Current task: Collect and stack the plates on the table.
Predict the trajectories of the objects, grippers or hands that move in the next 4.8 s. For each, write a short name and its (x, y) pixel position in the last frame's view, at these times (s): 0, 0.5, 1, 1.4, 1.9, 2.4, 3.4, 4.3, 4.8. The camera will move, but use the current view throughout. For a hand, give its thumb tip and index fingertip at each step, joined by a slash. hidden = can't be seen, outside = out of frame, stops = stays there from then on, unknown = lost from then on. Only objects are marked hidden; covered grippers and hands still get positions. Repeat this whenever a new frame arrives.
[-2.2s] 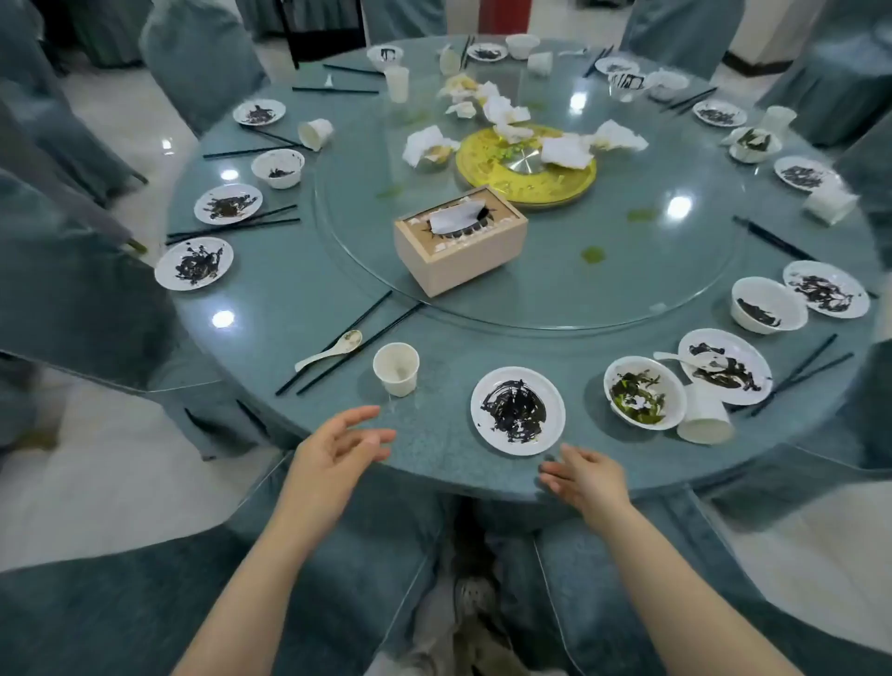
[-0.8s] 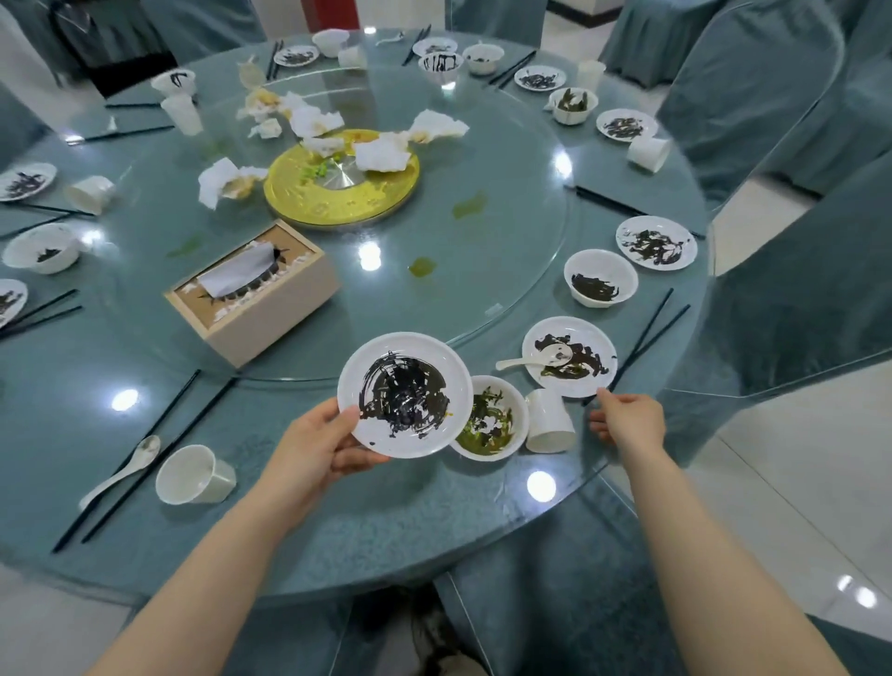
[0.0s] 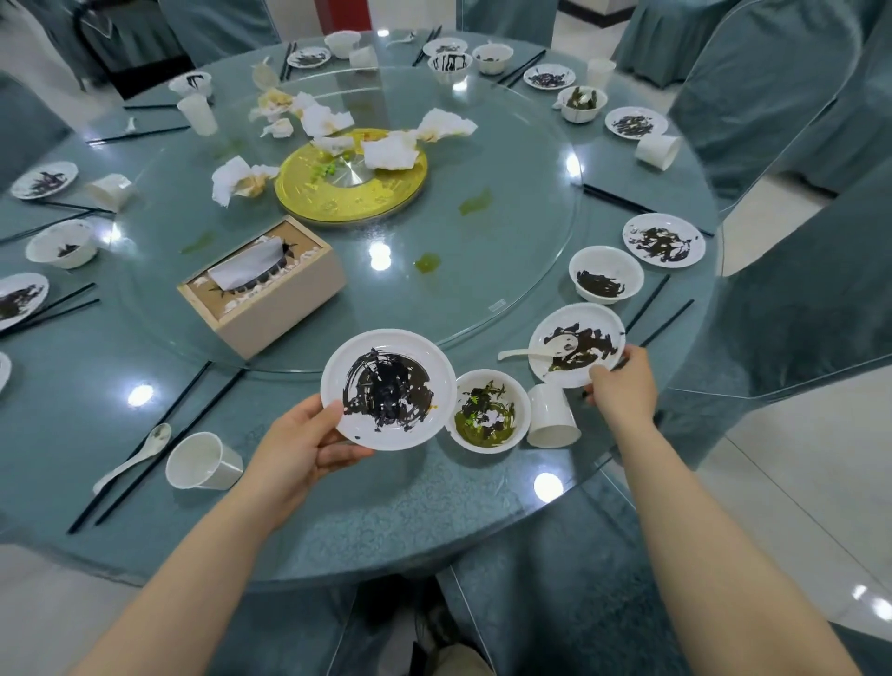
white plate with black sauce swirl: (389, 389) (385, 404) (367, 476) (379, 638) hidden hidden hidden hidden hidden
white plate with brown sauce patch: (577, 344) (604, 339) (553, 421) (483, 646) outside outside (835, 330) (638, 313) (693, 234)
white plate with brown and green splatter: (663, 240) (663, 240) (663, 240) (663, 240) (663, 240) (663, 240) (663, 240) (665, 239) (735, 173)
white ceramic soup spoon: (542, 348) (511, 356) stops
left hand: (341, 402)/(361, 398) (335, 420)/(356, 415) (301, 528)/(325, 520) outside outside outside (871, 366)/(861, 339) (663, 339)/(638, 322) (705, 249)/(696, 229)
right hand: (602, 373)/(610, 355) (626, 378)/(638, 346) (593, 475)/(599, 444) outside outside outside outside (698, 251)/(712, 252) (787, 180)/(799, 173)

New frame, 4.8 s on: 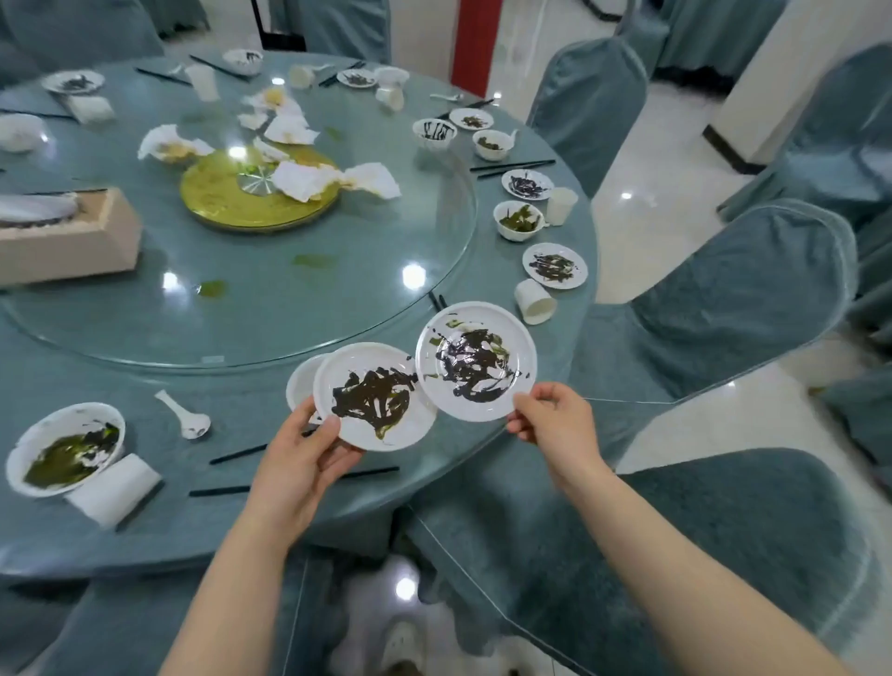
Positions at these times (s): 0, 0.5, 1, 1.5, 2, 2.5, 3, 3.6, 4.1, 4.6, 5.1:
white plate with brown and green splatter: (475, 361) (730, 435) outside (810, 322) (682, 310) (672, 312) (714, 339) (798, 368) (886, 333) hidden hidden
white plate with dark and green streaks: (555, 265) (555, 265) (555, 265) (555, 265) (555, 265) (555, 265) (555, 272) (736, 308) outside outside (801, 148)
left hand: (337, 419)/(338, 393) (715, 457)/(702, 421) outside (801, 326)/(801, 315) (694, 323)/(682, 311) (700, 331)/(683, 321) (743, 360)/(720, 355) (846, 393)/(814, 387) outside outside/(885, 201) (803, 154)/(797, 148)
right hand: (515, 399)/(525, 398) (789, 463)/(789, 451) outside outside (736, 313)/(727, 318) (633, 280)/(626, 283) (577, 275)/(573, 278) (757, 306)/(754, 308) outside outside (832, 146)/(823, 152)

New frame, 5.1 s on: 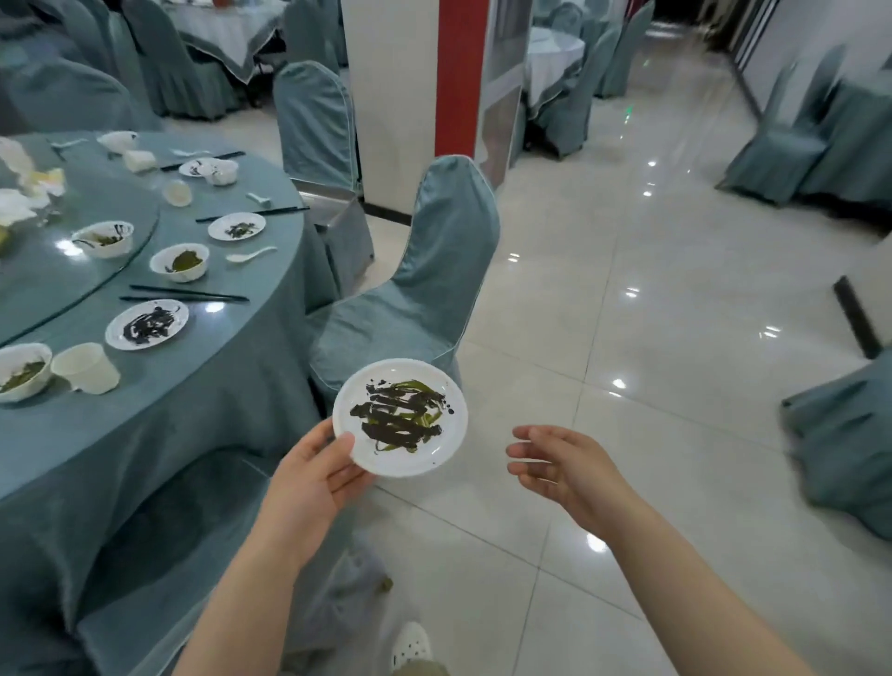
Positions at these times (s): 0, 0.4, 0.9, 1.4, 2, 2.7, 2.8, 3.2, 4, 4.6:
white plate with dark and green streaks: (400, 417) (341, 307) (282, 304) (163, 326) (76, 323) (84, 302) (101, 285) (138, 255) (137, 251) (234, 230)
white plate with dark sauce rings: (146, 323) (146, 323) (146, 323) (146, 323) (146, 323) (165, 268) (184, 247) (247, 216) (228, 202) (300, 157)
white plate with small olive smear: (237, 226) (237, 226) (237, 226) (237, 226) (237, 226) (237, 226) (237, 226) (237, 226) (230, 209) hidden
left hand: (354, 436)/(364, 417) (305, 320)/(309, 305) (263, 320)/(263, 309) (156, 347)/(149, 340) (63, 342)/(45, 342) (73, 318)/(66, 318) (85, 298)/(78, 298) (118, 259)/(111, 260) (124, 257)/(115, 252) (222, 235)/(206, 237)
right hand: (528, 431)/(513, 435) (473, 302)/(460, 309) (373, 264)/(368, 272) (277, 277)/(274, 285) (185, 315)/(195, 313) (196, 267)/(204, 271) (215, 250)/(223, 256) (266, 227)/(268, 232) (251, 214)/(256, 212) (326, 156)/(330, 159)

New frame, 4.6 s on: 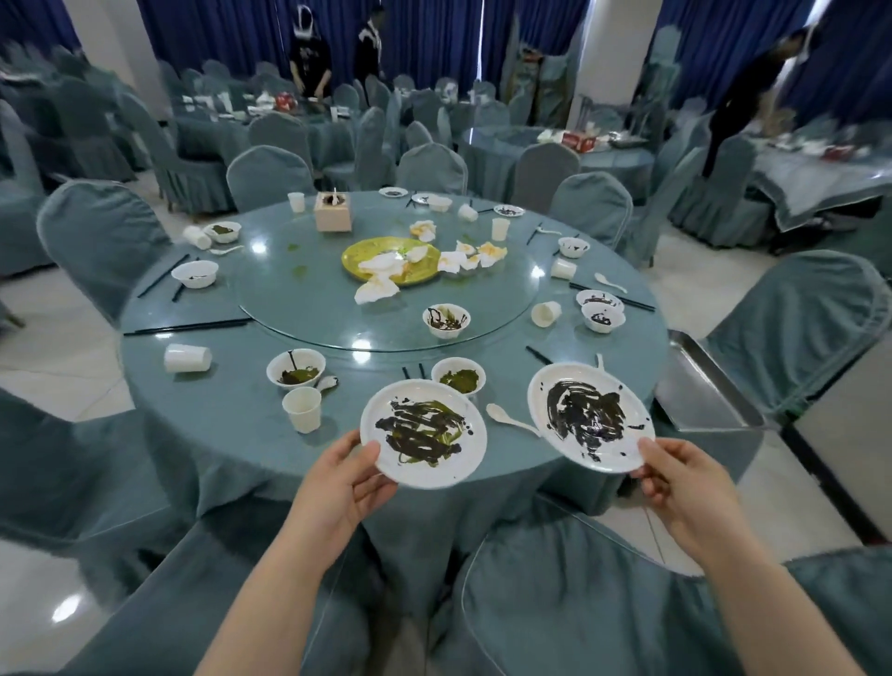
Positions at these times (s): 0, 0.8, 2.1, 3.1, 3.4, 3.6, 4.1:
white plate with dark and green streaks: (424, 433) outside hidden hidden hidden hidden hidden
white plate with dark sauce rings: (590, 417) outside outside (679, 309) (647, 322) (639, 330) (644, 333)
left hand: (379, 442)/(380, 425) outside outside (680, 319)/(678, 312) (654, 333)/(648, 327) (649, 342)/(641, 336) (654, 344)/(642, 341)
right hand: (634, 442)/(638, 447) outside outside (719, 313)/(713, 316) (657, 317)/(658, 317) (626, 311)/(627, 315) (624, 293)/(627, 291)

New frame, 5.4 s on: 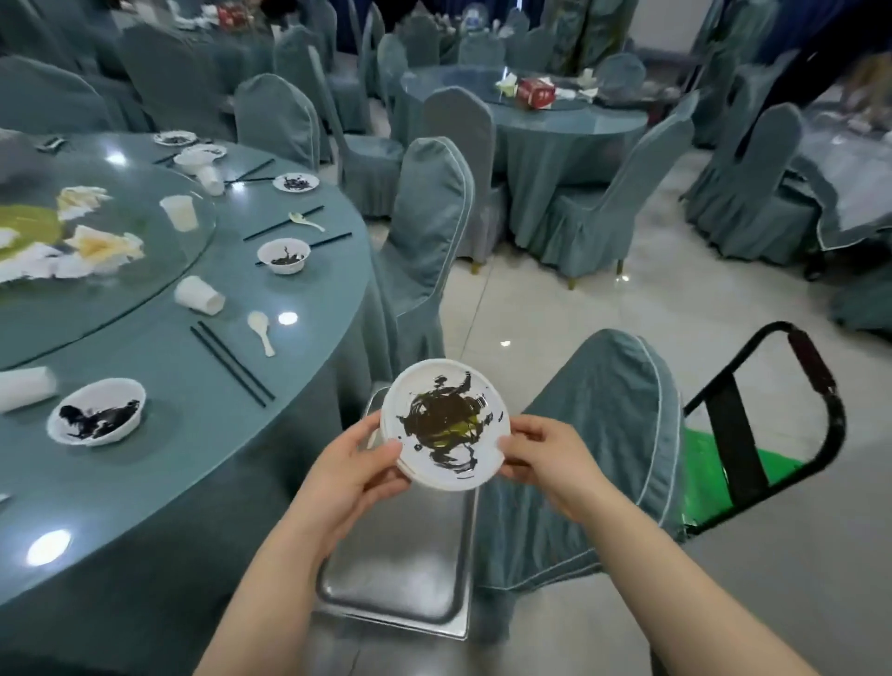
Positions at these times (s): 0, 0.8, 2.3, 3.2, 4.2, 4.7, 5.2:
white plate with brown and olive sauce: (446, 424) (703, 362) (582, 165) (449, 96) (334, 111) (339, 135) (357, 140)
left hand: (402, 442)/(403, 410) (661, 366)/(659, 346) (580, 168)/(567, 164) (456, 95)/(453, 92) (348, 111)/(344, 108) (355, 135)/(350, 136) (372, 140)/(371, 143)
right hand: (497, 444)/(486, 431) (753, 380)/(749, 364) (610, 157)/(605, 152) (488, 89)/(485, 90) (340, 97)/(339, 100) (312, 158)/(313, 160) (300, 180)/(302, 181)

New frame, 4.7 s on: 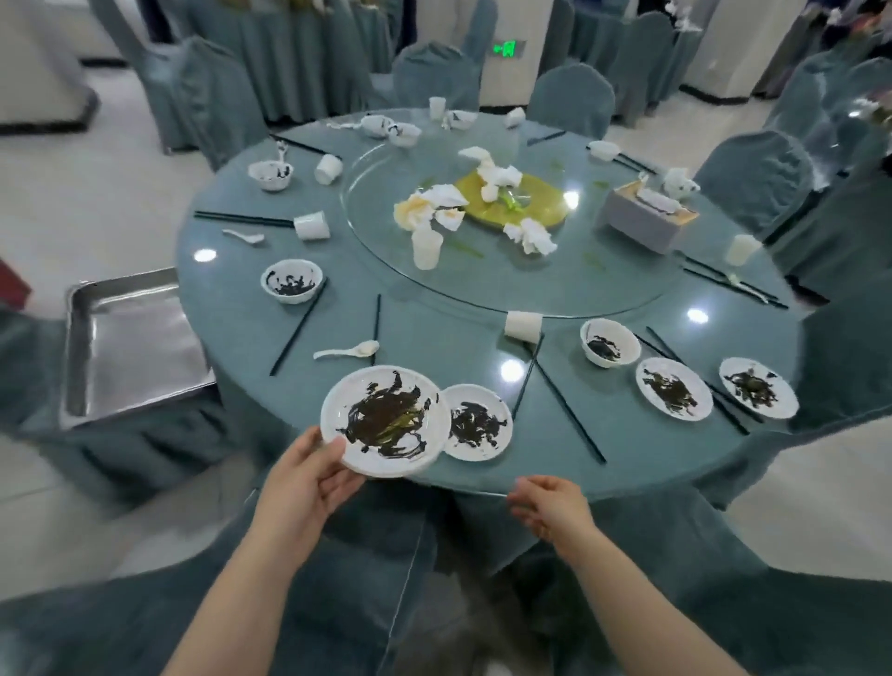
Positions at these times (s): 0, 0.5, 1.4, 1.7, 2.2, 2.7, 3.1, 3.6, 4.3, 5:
white plate with brown and olive sauce: (385, 421) (364, 474) (537, 341) (561, 319) (645, 303) (669, 304) (664, 302) (636, 317) (493, 408) hidden
white plate with dark sauce blotches: (474, 422) (472, 423) (693, 404) (687, 389) (728, 378) (769, 384) (771, 379) (736, 363) (514, 374) (480, 383)
white plate with brown sauce streaks: (673, 389) (673, 389) (673, 389) (673, 389) (727, 381) hidden hidden hidden hidden hidden
left hand: (344, 440)/(350, 424) (330, 508)/(322, 489) (508, 351)/(511, 340) (536, 326)/(537, 316) (620, 304)/(623, 297) (645, 303)/(643, 295) (640, 303)/(642, 295) (608, 319)/(610, 309) (473, 391)/(467, 376) (457, 395)/(448, 383)
right hand: (515, 481)/(517, 486) (492, 446)/(497, 457) (703, 439)/(703, 444) (694, 413)/(693, 425) (738, 414)/(738, 416) (775, 416)/(792, 418) (777, 413)/(791, 412) (750, 403)/(762, 401) (557, 396)/(559, 382) (525, 399)/(507, 377)

